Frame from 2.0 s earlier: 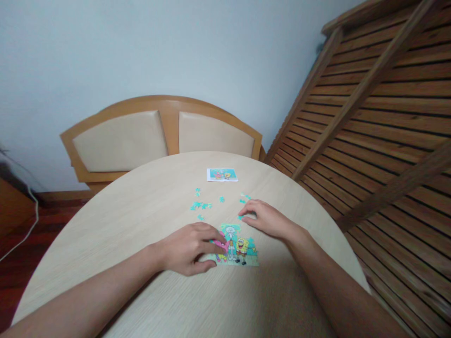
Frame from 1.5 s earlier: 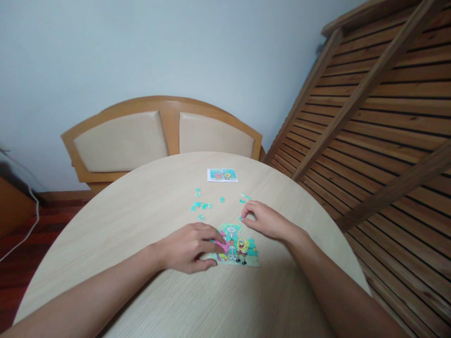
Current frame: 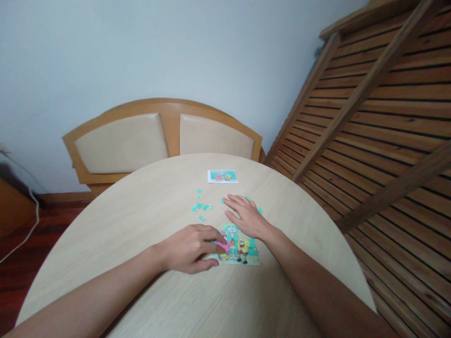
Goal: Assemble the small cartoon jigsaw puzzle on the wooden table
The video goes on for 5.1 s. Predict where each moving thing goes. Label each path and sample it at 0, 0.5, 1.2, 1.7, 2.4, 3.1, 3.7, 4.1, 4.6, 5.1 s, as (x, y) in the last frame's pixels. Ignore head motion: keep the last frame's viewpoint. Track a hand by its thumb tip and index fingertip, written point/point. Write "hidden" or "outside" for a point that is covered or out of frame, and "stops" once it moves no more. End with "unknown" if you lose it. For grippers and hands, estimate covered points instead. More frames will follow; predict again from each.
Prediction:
small turquoise puzzle piece: (223, 201) (222, 202) (232, 210) stops
right hand: (226, 212)/(222, 200) (223, 220)/(218, 206) (231, 215)/(229, 208) (236, 210)/(232, 208) (240, 211)/(234, 203) (237, 231)/(228, 223) (238, 229)/(228, 218) (236, 230)/(227, 215) (236, 230)/(226, 218) (245, 211)/(240, 209)

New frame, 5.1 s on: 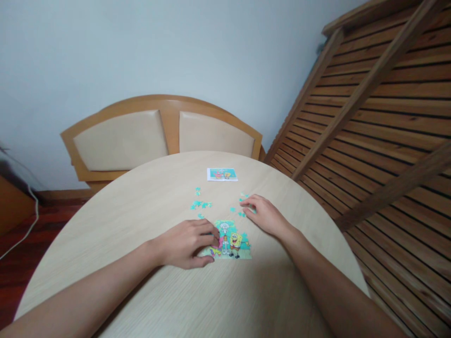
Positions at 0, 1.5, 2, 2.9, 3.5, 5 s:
left hand: (213, 261)/(220, 251) (193, 206)/(187, 207) (195, 212)/(194, 211) (219, 266)/(234, 251) (218, 260)/(234, 246) (218, 261)/(233, 246)
right hand: (244, 209)/(240, 206) (256, 202)/(251, 200) (253, 200)/(247, 197) (248, 206)/(246, 205) (243, 208)/(240, 207) (243, 211)/(241, 213)

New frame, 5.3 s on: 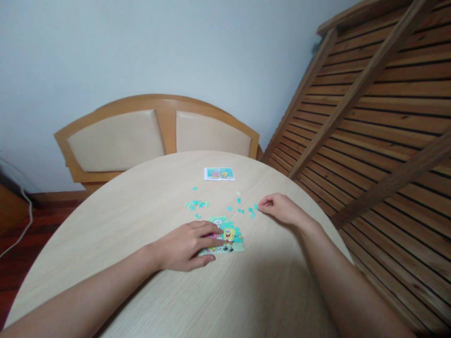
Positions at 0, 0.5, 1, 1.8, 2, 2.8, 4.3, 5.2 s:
pale green puzzle piece: (238, 193) (238, 193) (238, 193) (238, 193) (238, 193) (238, 195) (212, 225) (209, 247)
left hand: (214, 259)/(230, 244) (214, 260)/(231, 244) (215, 257)/(231, 242) (212, 259)/(227, 242) (212, 258)/(228, 244) (214, 261)/(230, 245) (213, 222)/(212, 227) (209, 246)/(210, 248)
right hand: (260, 208)/(260, 210) (251, 209)/(249, 209) (251, 214)/(249, 210) (252, 211)/(250, 207) (252, 206)/(247, 204) (238, 204)/(234, 200) (214, 230)/(209, 220) (223, 253)/(215, 229)

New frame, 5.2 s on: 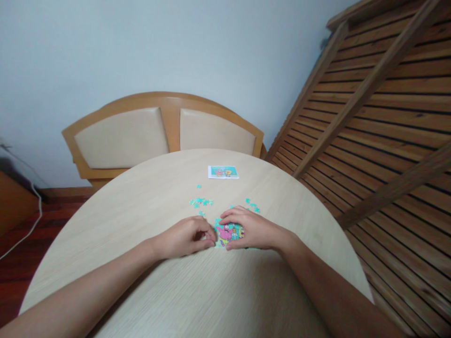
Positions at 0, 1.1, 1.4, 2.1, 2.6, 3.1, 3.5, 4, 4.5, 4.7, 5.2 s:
turquoise patterned puzzle piece: hidden hidden hidden hidden (255, 218) (257, 215) (255, 215) (223, 223) (218, 225) stops
left hand: (214, 243)/(214, 246) (215, 251)/(213, 249) (212, 247)/(214, 246) (216, 249)/(214, 247) (214, 246)/(221, 251) (212, 238)/(219, 239) (208, 226)/(214, 228) (219, 226)/(222, 225) (215, 227)/(217, 229) stops
right hand: (227, 251)/(219, 226) (227, 251)/(220, 226) (227, 251)/(219, 227) (232, 232)/(227, 220) (257, 219)/(254, 213) (258, 217)/(259, 214) (255, 219)/(255, 217) (221, 223)/(226, 223) (221, 230)/(220, 229) (223, 229)/(220, 228) (225, 228)/(220, 228)

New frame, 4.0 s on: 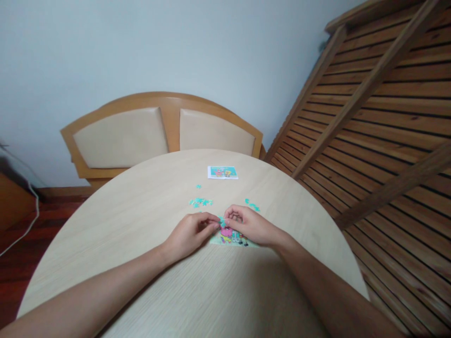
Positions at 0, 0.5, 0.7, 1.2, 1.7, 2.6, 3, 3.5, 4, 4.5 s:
turquoise and white puzzle piece: hidden hidden hidden hidden hidden (245, 213) (244, 214) (247, 219) (250, 222) (253, 217)
left hand: (219, 225)/(221, 225) (215, 227)/(217, 229) (215, 227)/(216, 228) (215, 229)/(217, 231) (220, 235)/(224, 229) (218, 250)/(229, 245) (217, 250)/(228, 245) (217, 249)/(228, 244) (217, 245)/(224, 241) (216, 247)/(226, 241)
right hand: (221, 223)/(225, 223) (220, 230)/(220, 229) (222, 229)/(219, 227) (224, 228)/(220, 228) (228, 218)/(223, 217) (247, 213)/(245, 213) (245, 214)/(243, 214) (251, 221)/(245, 219) (254, 223)/(245, 223) (256, 218)/(252, 218)

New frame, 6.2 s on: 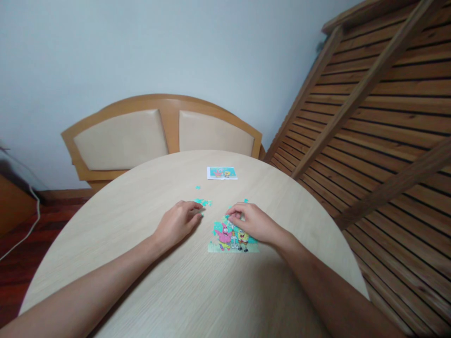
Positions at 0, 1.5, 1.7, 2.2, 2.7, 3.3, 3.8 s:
pale green puzzle piece: (211, 249) (211, 249) (211, 249) (210, 258) stops
light turquoise puzzle piece: (210, 203) (211, 211) (210, 212) (212, 216) (216, 223) (217, 225) hidden
left hand: (200, 215)/(202, 210) (208, 217)/(214, 210) (207, 218)/(213, 212) (210, 216)/(213, 214) (215, 224)/(216, 218) (215, 224)/(217, 222) (207, 222)/(211, 218)
right hand: (229, 219)/(225, 218) (252, 208)/(246, 207) (241, 216)/(235, 213) (229, 232)/(223, 222) stops

